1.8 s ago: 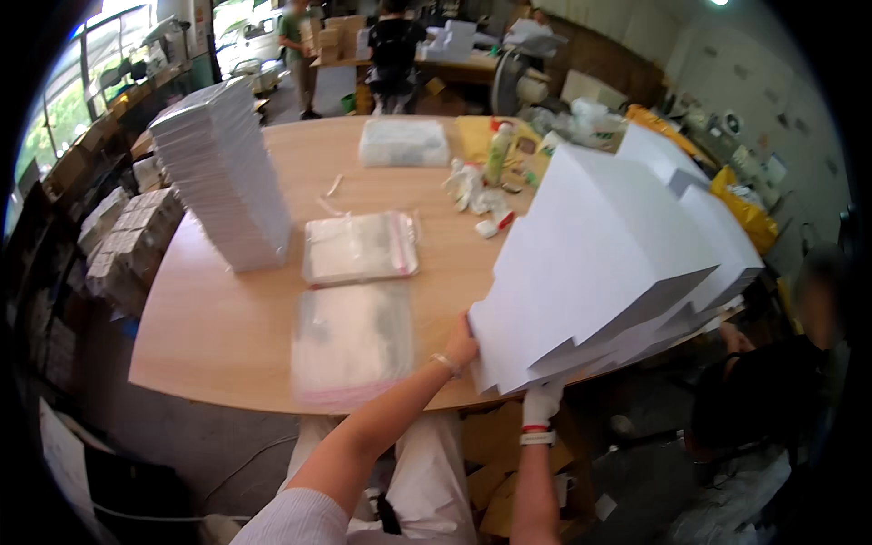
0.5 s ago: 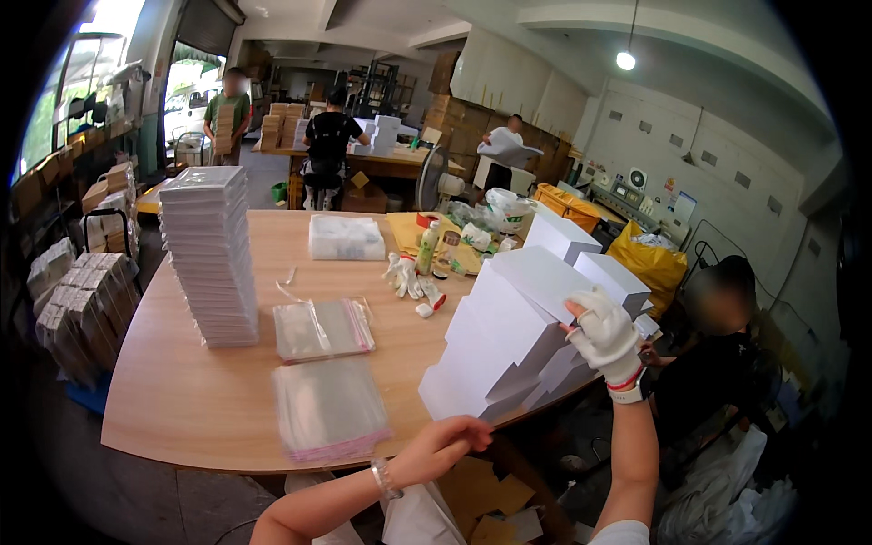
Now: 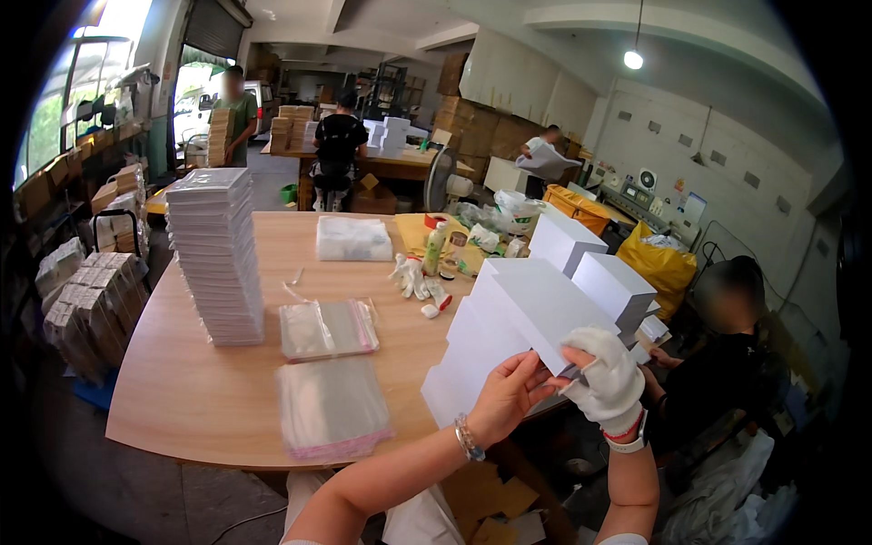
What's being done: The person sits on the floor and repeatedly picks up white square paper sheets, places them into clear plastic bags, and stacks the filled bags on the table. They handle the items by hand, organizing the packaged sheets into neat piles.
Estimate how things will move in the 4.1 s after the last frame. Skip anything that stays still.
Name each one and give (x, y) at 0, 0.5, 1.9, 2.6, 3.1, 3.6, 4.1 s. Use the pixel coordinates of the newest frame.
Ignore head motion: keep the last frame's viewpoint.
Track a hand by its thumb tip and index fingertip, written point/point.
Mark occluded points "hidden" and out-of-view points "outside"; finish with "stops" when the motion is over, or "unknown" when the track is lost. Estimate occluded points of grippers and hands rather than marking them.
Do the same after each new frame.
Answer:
bundle of white square paper sheets: (548, 308) (552, 309) (392, 448) (408, 465) (399, 476) (393, 466) (378, 440)
clear plastic bag: (334, 406) (334, 406) (335, 398) (372, 428) (381, 437) (385, 446) (378, 441)
left hand: (530, 354)/(548, 356) (517, 353)/(517, 343) (333, 420)/(324, 411) (366, 468)/(362, 463) (391, 498)/(391, 492) (393, 501)/(395, 496) (395, 502)/(393, 501)
right hand: (561, 380)/(573, 350) (625, 337)/(581, 348) (425, 442)/(421, 446) (435, 476)/(429, 475) (421, 490)/(414, 490) (417, 493)/(411, 491) (403, 472)/(398, 466)

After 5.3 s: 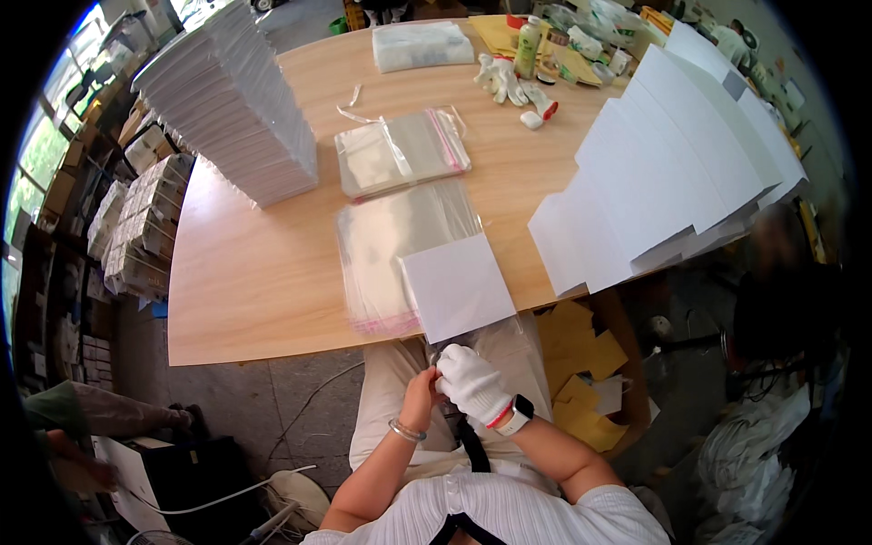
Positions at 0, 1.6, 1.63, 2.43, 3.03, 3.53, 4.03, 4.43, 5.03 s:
bundle of white square paper sheets: (458, 287) (457, 300) (457, 299) (278, 315) (281, 315) (273, 318) stops
bundle of white square paper sheets: hidden hidden hidden hidden (734, 131) (741, 128) (749, 132) (757, 164) (746, 167)
clear plastic bag: (459, 294) (457, 300) (457, 299) (278, 315) (281, 315) (273, 318) stops
left hand: (428, 367)/(445, 370) (410, 328)/(407, 330) (410, 327)/(406, 329) (254, 351)/(251, 335) (293, 329)/(269, 301) (355, 345)/(344, 310) (441, 353)/(452, 343) (702, 220)/(718, 235) (703, 215)/(709, 234)
right hand: (442, 379)/(445, 373) (514, 312)/(520, 325) (514, 312)/(521, 325) (312, 339)/(332, 339) (701, 302)/(717, 275) (745, 211)/(762, 188) (758, 235)/(779, 205) (756, 288)/(791, 259) (758, 302)/(756, 297)

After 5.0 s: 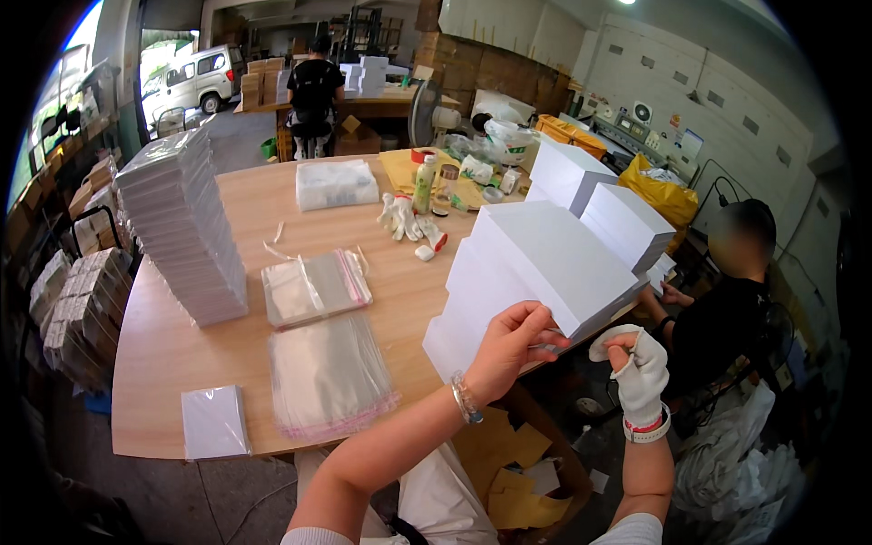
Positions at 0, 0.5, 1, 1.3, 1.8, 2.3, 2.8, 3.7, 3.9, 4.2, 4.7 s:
bundle of white square paper sheets: (561, 262) (560, 262) (562, 263) (641, 320) (428, 450) (379, 418) (395, 407) (402, 433) (400, 425) (397, 419) (379, 394)
clear plastic bag: (331, 375) (331, 375) (331, 375) (331, 375) (327, 374) (324, 370) (331, 375) (388, 406) (392, 405) (395, 407) (379, 400)
yellow separator sheet: hidden (531, 292) (537, 303) (541, 393) hidden hidden hidden hidden hidden hidden hidden
left hand: (537, 307)/(549, 318) (546, 318)/(550, 324) (530, 320)/(529, 313) (497, 431)/(501, 422) (335, 416)/(333, 409) (317, 400)/(311, 393) (339, 410)/(335, 403) (404, 465)/(402, 458) (402, 467)/(402, 461) (407, 469)/(407, 465) (395, 467)/(390, 458)
right hand: (610, 351)/(607, 349) (613, 343)/(597, 348) (631, 289)/(609, 287) (676, 371)/(661, 340) (475, 457)/(465, 442) (420, 420)/(411, 422) (432, 414)/(424, 415) (432, 459)/(426, 457) (426, 454)/(421, 454) (426, 454)/(422, 452) (422, 440)/(412, 433)

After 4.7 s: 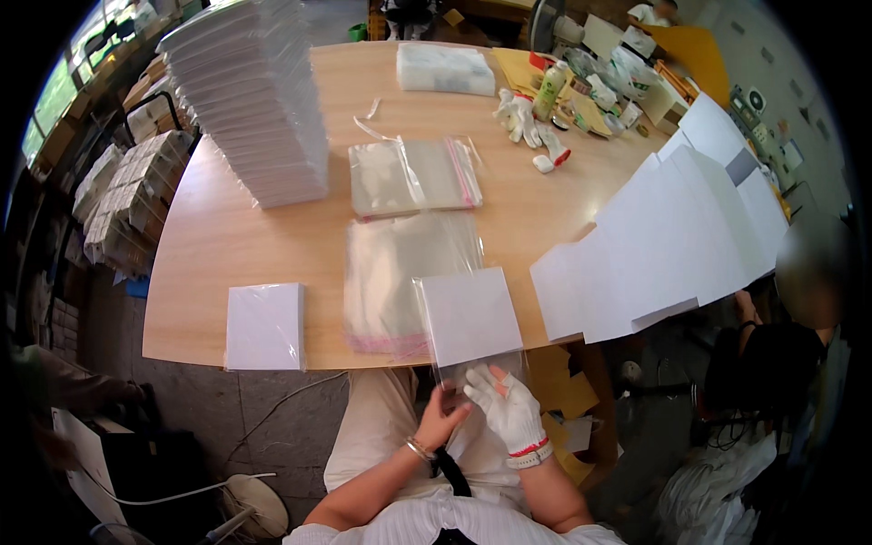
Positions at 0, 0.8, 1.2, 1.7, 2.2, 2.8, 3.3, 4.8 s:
bundle of white square paper sheets: (470, 316) (472, 316) (466, 317) (461, 323) (470, 320) (261, 324) stops
bundle of white square paper sheets: hidden hidden hidden hidden hidden hidden (728, 216) (722, 254)
clear plastic bag: (470, 324) (476, 327) (473, 327) (465, 323) (471, 321) (261, 324) stops
left hand: (463, 400)/(457, 387) (419, 391)/(434, 391) (421, 390)/(432, 382) (413, 343)/(408, 347) (426, 334)/(415, 322) (231, 345)/(234, 333) (255, 334)/(255, 314) (689, 312)/(693, 314)
right hand: (506, 381)/(495, 369) (570, 419)/(572, 412) (516, 375)/(516, 369) (515, 344)/(517, 352) (519, 345)/(515, 355) (294, 350)/(312, 348) (544, 374)/(540, 371) (752, 383)/(745, 370)

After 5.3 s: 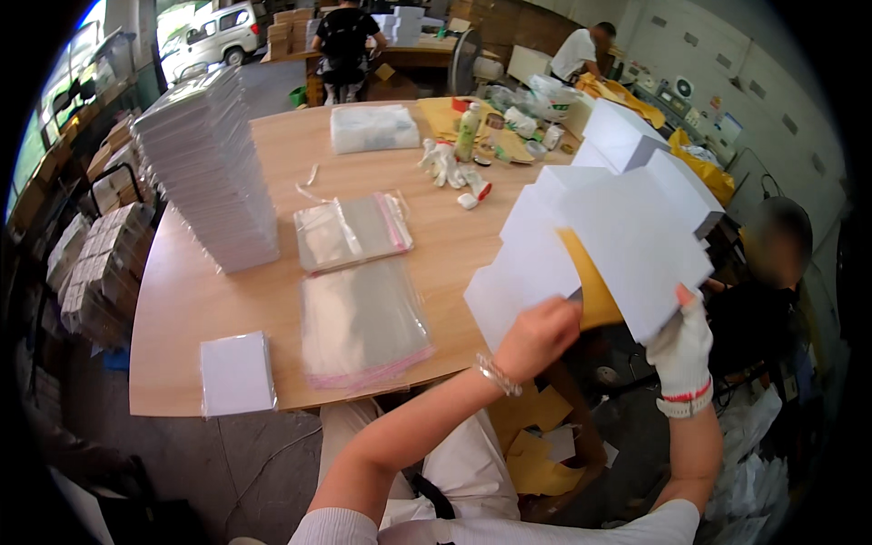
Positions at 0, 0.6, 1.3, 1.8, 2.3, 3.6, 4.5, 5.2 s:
bundle of white square paper sheets: (635, 249) (464, 398) (417, 361) (437, 376) (427, 398) (405, 350) (401, 352) (406, 360)
clear plastic bag: (362, 323) (359, 322) (358, 323) (380, 330) (403, 351) (408, 358) stops
left hand: (570, 328)/(573, 321) (367, 365)/(366, 358) (358, 345)/(356, 351) (389, 383)/(385, 374) (421, 412)/(424, 410) (411, 422)/(406, 409) (373, 422)/(379, 411) (373, 411)/(372, 408)
right hand: (687, 289)/(666, 270) (510, 407)/(500, 394) (455, 367)/(452, 367) (466, 397)/(463, 396) (455, 425)/(447, 425) (445, 411)/(434, 407) (495, 405)/(497, 390) (464, 382)/(467, 383)

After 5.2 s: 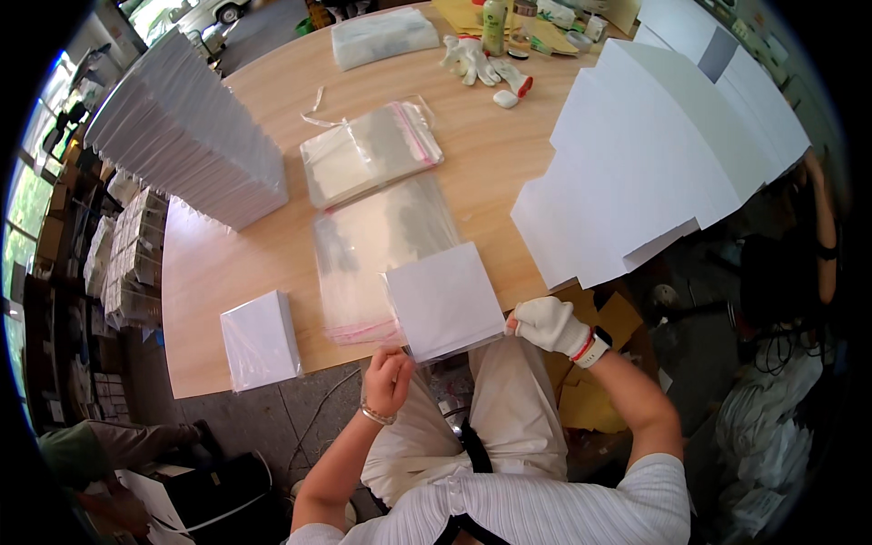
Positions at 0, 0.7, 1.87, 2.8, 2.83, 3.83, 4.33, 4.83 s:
bundle of white square paper sheets: (446, 300) (443, 299) (252, 346) stops
bundle of white square paper sheets: hidden hidden (686, 107) (696, 128) (695, 125) (695, 172) (672, 334) (483, 344)
clear plastic bag: (446, 302) (443, 299) (252, 346) stops
yellow separator sheet: hidden hidden hidden hidden hidden (661, 226) (564, 325) hidden
left hand: (410, 363)/(409, 360) (406, 341)/(402, 344) (219, 364)/(207, 349) (689, 277)/(707, 236) (689, 276)/(703, 238) (649, 235)/(654, 225) (535, 358)/(539, 343) (397, 293)/(395, 287)
right hand: (514, 327)/(517, 326) (497, 306)/(512, 309) (365, 371)/(363, 358) (740, 229)/(754, 205) (740, 228)/(754, 203) (783, 237)/(728, 226) (690, 396)/(713, 364) (531, 347)/(515, 328)

